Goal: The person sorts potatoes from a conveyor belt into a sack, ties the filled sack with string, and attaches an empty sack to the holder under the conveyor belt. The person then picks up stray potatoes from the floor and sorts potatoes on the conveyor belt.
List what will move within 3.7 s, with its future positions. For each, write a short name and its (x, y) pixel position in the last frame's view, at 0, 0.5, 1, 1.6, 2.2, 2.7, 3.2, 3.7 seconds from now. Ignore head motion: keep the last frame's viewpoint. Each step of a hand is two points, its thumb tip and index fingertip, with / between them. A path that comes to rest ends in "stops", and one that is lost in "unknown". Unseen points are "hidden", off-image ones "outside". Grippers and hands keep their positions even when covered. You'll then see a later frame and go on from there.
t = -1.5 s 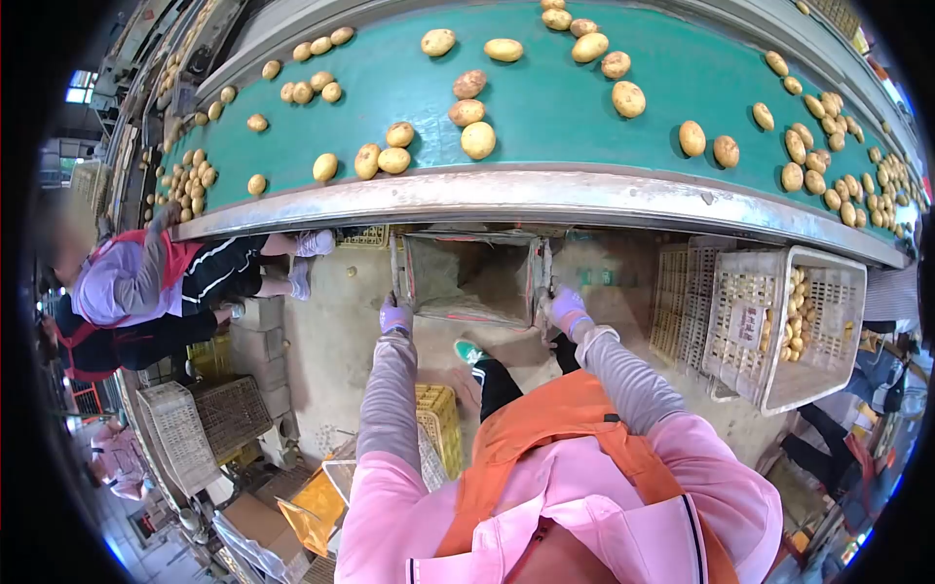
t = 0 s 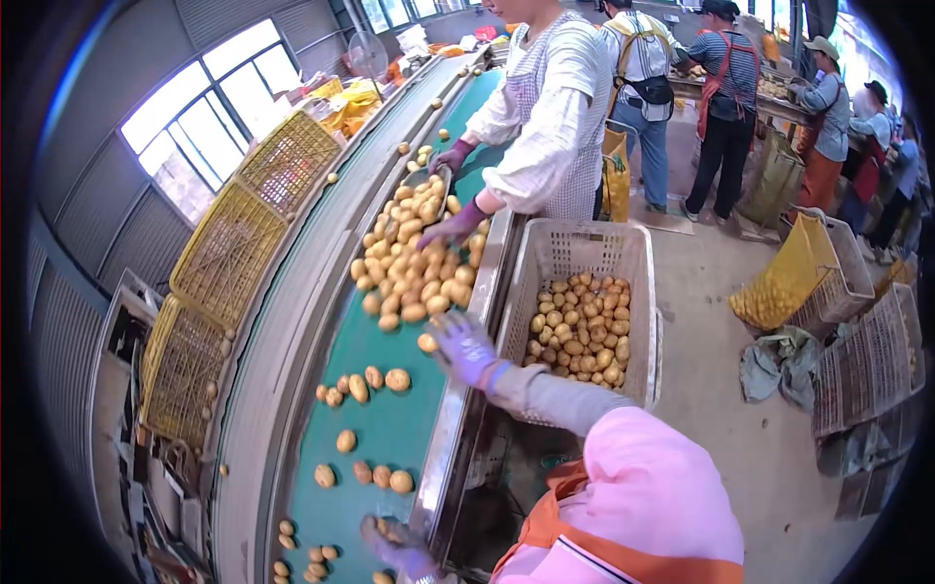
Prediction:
brownish potato: hidden hidden hidden (299, 463) (301, 544) hidden hidden hidden
left hand: (388, 528)/(368, 522) (367, 508)/(359, 504) outside outside outside outside unknown
right hand: (440, 357)/(432, 328) (400, 419)/(390, 409) (370, 459)/(367, 438) (295, 484)/(288, 476) (298, 547)/(297, 536) outside outside outside

